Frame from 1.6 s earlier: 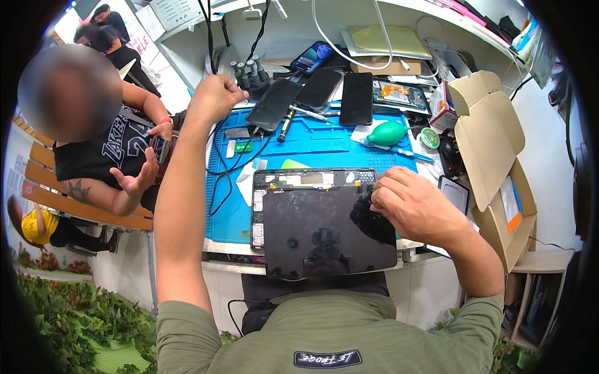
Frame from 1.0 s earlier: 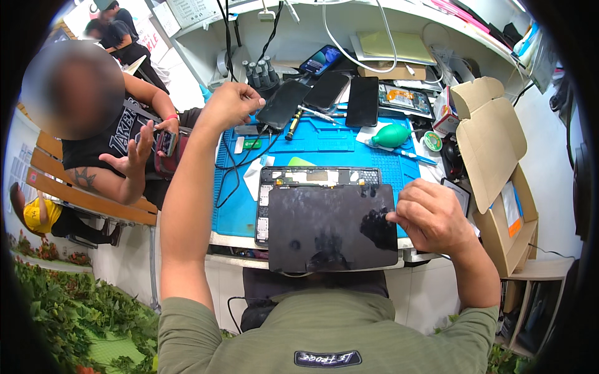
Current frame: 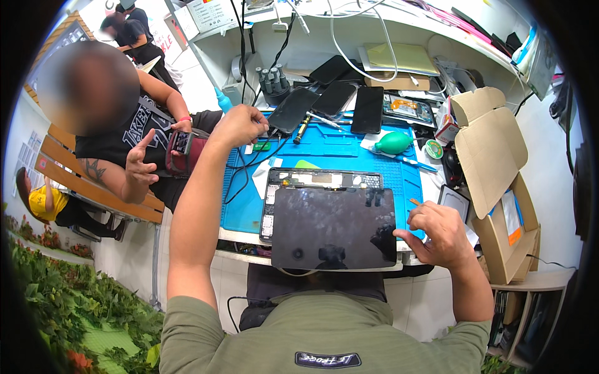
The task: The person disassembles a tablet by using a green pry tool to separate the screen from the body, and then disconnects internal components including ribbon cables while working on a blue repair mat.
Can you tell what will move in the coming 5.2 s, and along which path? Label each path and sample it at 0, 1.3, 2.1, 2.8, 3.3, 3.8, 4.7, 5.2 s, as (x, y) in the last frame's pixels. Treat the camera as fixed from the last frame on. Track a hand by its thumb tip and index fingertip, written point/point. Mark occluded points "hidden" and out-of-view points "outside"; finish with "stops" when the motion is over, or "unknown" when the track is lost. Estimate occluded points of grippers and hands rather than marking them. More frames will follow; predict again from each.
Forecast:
green and black precision screwdriver: hidden hidden (300, 274) (232, 259) (304, 273) (309, 261) (270, 185) (288, 142)
left hand: (268, 128)/(263, 127) (268, 137)/(262, 132) (274, 265)/(287, 264) (253, 261)/(264, 256) (286, 265)/(321, 248) (291, 254)/(323, 241) (265, 184)/(289, 171) (298, 145)/(307, 148)
right hand: (397, 233)/(416, 228) (394, 238)/(395, 225) (362, 279)/(369, 258) (329, 312)/(331, 299) (348, 269)/(330, 269) (341, 277)/(327, 271) (331, 296)/(338, 294) (342, 306)/(345, 298)

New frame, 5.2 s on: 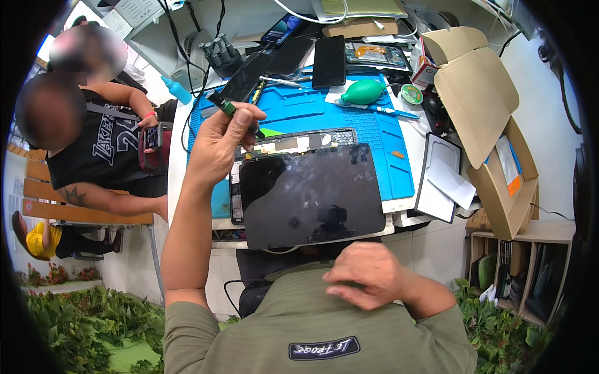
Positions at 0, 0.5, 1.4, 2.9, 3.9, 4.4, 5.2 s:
green and black precision screwdriver: (236, 114) (262, 123) (274, 131) (267, 131) (239, 122) (208, 112) (263, 145)
left hand: (246, 115)/(259, 115) (281, 135)/(256, 87) (287, 142)/(285, 103) (283, 138)/(290, 100) (259, 125)/(229, 87) (226, 109)/(194, 87) (270, 151)/(277, 148)
right hand: (330, 285)/(331, 276) (318, 192)/(321, 149) (342, 158)/(344, 140) (331, 145)/(314, 143) (305, 142)/(300, 136) (274, 114)/(276, 113) (308, 148)/(304, 145)

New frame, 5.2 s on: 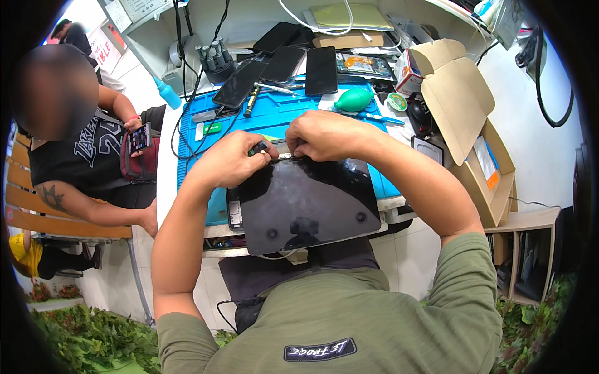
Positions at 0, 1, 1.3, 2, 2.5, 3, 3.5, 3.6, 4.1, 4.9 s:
green and black precision screwdriver: (259, 150) (268, 152) (270, 154) (250, 132) (287, 120) (298, 124) (265, 137) (263, 137) (269, 152) (262, 146)
left hand: (266, 155)/(272, 153) (274, 164)/(285, 156) (279, 166)/(287, 157) (270, 136)/(278, 138) (289, 128)/(294, 131) (298, 131)/(299, 134) (284, 113)/(284, 119) (281, 112)/(282, 117) (278, 109)/(280, 113) (269, 108)/(271, 112)
right hand: (302, 153)/(298, 150) (303, 155)/(296, 151) (302, 157)/(297, 151) (302, 156)/(298, 148) (302, 158)/(308, 144) (299, 155)/(308, 141) (303, 156)/(300, 149) (302, 156)/(299, 150) (301, 155)/(300, 148) (300, 155)/(294, 151)

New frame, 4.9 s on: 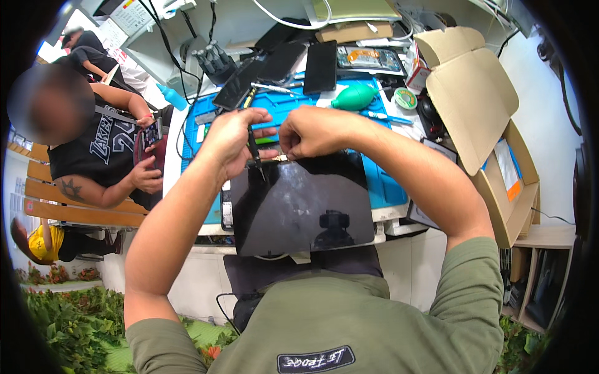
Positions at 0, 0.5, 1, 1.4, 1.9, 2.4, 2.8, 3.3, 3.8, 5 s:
black tablet screen panel: (302, 204) (302, 204) (302, 204) (302, 204) (303, 205) (304, 205) (302, 205) (303, 208) (307, 227) (238, 171)
green and black precision screwdriver: (254, 150) (193, 155) (212, 159) (207, 168) (202, 178) stops
small silver metal bracket: (280, 158) (271, 137) (263, 118) stops
left hand: (261, 110)/(266, 114) (190, 128)/(197, 126) (211, 169)/(215, 151) (233, 160)/(237, 146) (280, 159)/(280, 155) (287, 155)/(288, 154) (288, 147)/(287, 151) (283, 172)/(280, 152) (279, 273)/(285, 203) (211, 198)/(219, 177)
right hand: (296, 157)/(291, 153) (280, 118)/(274, 117) (288, 115)/(282, 115) (338, 165)/(336, 162) (362, 236)/(370, 209) (357, 240)/(372, 207) (360, 236)/(376, 201) (361, 237)/(366, 206) (359, 263)/(360, 227) (250, 178)/(271, 138)

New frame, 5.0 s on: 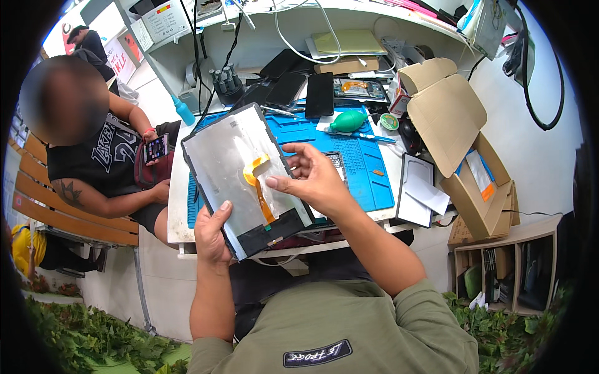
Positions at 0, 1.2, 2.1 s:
black tablet screen panel: (247, 181) (250, 192) (237, 195)
left hand: (226, 202)/(232, 184) (216, 195)/(190, 174) (232, 184)/(225, 175)
right hand: (268, 182)/(281, 152) (250, 202)/(265, 169) (233, 201)/(249, 173)

